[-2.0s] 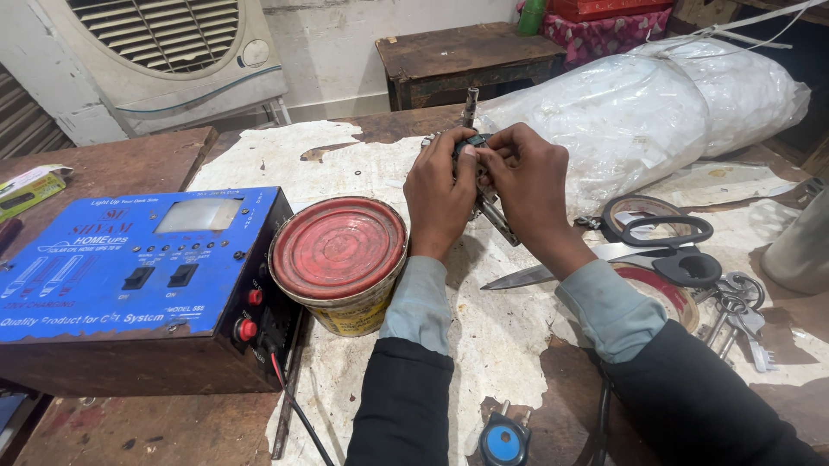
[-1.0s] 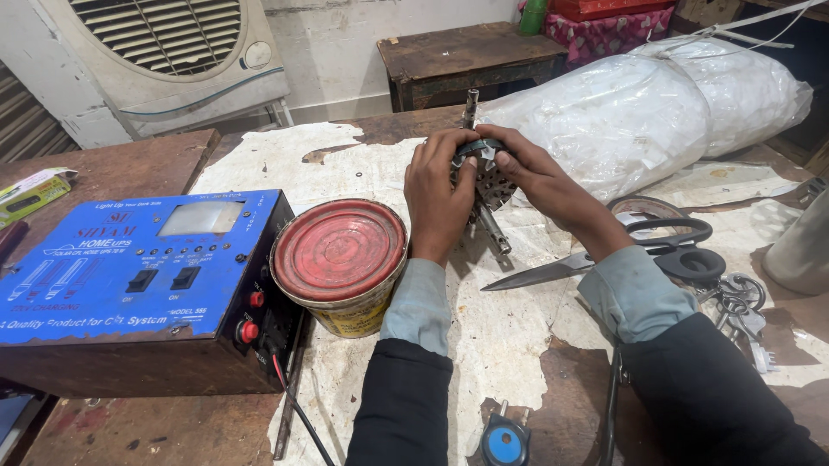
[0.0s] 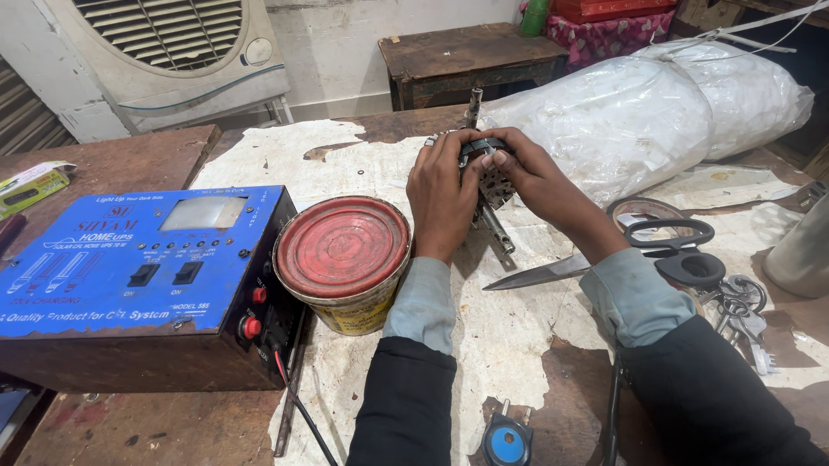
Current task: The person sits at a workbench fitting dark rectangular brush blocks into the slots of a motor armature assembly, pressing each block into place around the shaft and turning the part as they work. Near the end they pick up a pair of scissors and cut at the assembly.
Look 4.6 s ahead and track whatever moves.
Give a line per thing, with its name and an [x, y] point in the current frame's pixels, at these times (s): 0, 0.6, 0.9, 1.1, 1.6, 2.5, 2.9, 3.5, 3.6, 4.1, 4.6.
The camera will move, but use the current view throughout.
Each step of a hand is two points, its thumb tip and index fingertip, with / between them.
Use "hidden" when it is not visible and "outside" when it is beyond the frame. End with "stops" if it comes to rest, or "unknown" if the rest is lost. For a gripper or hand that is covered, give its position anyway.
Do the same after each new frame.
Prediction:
left hand: [488, 153]/[476, 141] [486, 155]/[474, 143] [486, 152]/[477, 142] [493, 153]/[480, 143] [480, 151]/[468, 144] [479, 148]/[466, 142] [477, 149]/[462, 143] [476, 149]/[463, 142] [476, 150]/[461, 144] [477, 148]/[464, 142] [478, 138]/[473, 140]
right hand: [493, 154]/[479, 139] [490, 154]/[478, 142] [493, 154]/[481, 142] [496, 153]/[481, 146] [487, 151]/[481, 147] [488, 147]/[486, 144] [486, 147]/[487, 143] [485, 147]/[485, 142] [485, 148]/[485, 144] [485, 144]/[486, 138] [503, 146]/[494, 131]

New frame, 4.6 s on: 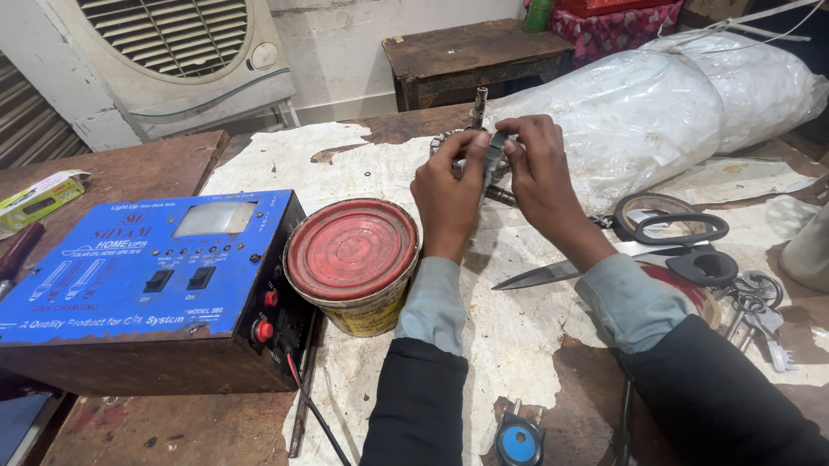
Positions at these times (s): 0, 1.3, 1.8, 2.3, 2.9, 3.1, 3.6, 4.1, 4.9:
slotted motor armature with steel shaft: [486, 176] [482, 196] stops
left hand: [485, 137]/[481, 139] [469, 151]/[470, 157] [472, 154]/[472, 154] [476, 150]/[470, 159] [466, 150]/[469, 160] [465, 150]/[470, 160] [467, 154]/[469, 159] [468, 156]/[467, 161] [471, 156]/[477, 140]
right hand: [510, 144]/[501, 130] [493, 149]/[480, 143] [492, 151]/[482, 143] [489, 154]/[480, 145] [491, 153]/[482, 142] [490, 154]/[481, 144] [490, 154]/[480, 145] [492, 154]/[478, 149] [493, 151]/[484, 156]

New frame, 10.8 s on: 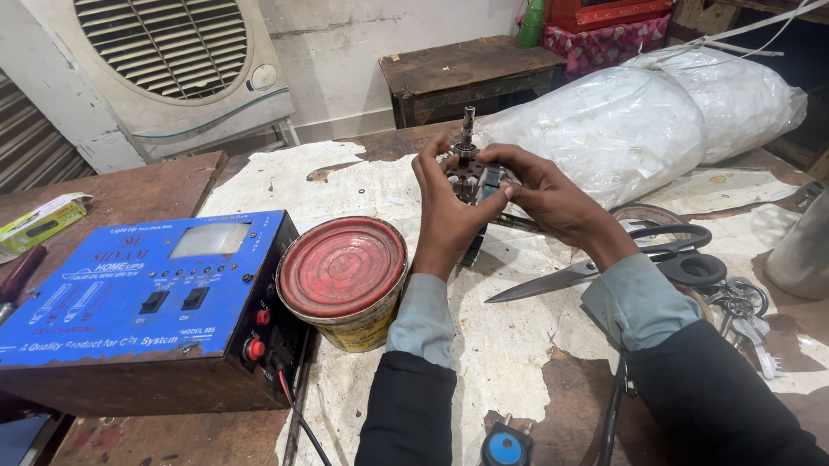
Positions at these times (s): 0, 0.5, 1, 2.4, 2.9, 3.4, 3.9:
slotted motor armature with steel shaft: [482, 212] [496, 201] stops
left hand: [512, 189]/[449, 136] [497, 183]/[486, 167] [499, 185]/[478, 175] [500, 185]/[481, 180] [498, 182]/[478, 177] [494, 184]/[477, 173] [486, 190]/[474, 174]
right hand: [500, 192]/[478, 157] [503, 188]/[504, 166] stops

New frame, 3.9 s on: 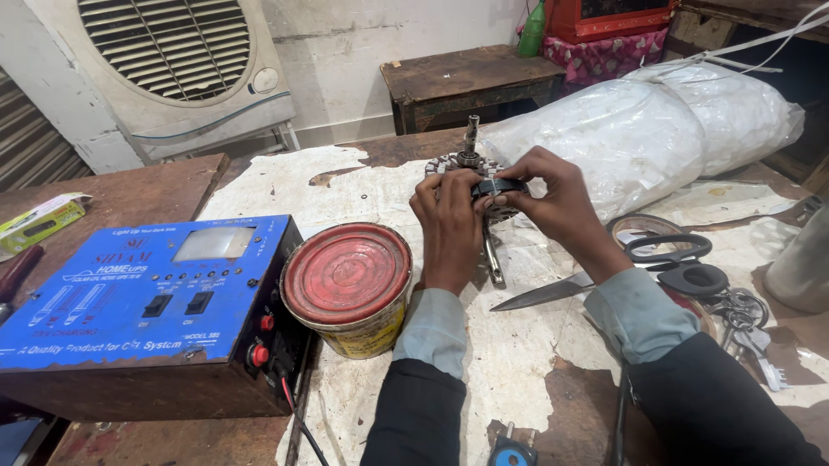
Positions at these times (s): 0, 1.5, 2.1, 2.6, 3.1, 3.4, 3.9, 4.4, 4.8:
left hand: [488, 199]/[476, 183] [486, 200]/[476, 181] [493, 198]/[483, 184] [488, 206]/[478, 186] [490, 212]/[479, 196] [492, 212]/[481, 196] [488, 208]/[484, 194] [483, 178]/[482, 174] [480, 185]/[480, 184]
right hand: [499, 203]/[500, 177] [495, 186]/[514, 191] [503, 206]/[492, 186] [502, 201]/[497, 169] [499, 211]/[500, 176] [502, 207]/[501, 177] [496, 210]/[502, 176] [501, 192]/[488, 164] [503, 196]/[488, 164]

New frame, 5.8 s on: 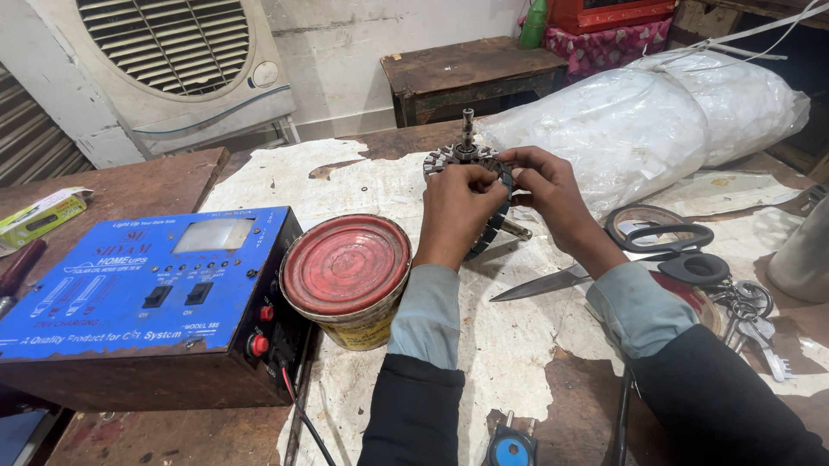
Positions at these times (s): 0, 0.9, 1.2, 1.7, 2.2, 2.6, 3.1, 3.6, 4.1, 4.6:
left hand: [502, 186]/[495, 178] [499, 185]/[496, 184] [497, 179]/[494, 177] [511, 193]/[508, 183] [514, 185]/[511, 181] [517, 184]/[512, 177] [525, 194]/[518, 187] [523, 195]/[514, 185] [503, 191]/[503, 183] [513, 186]/[510, 181]

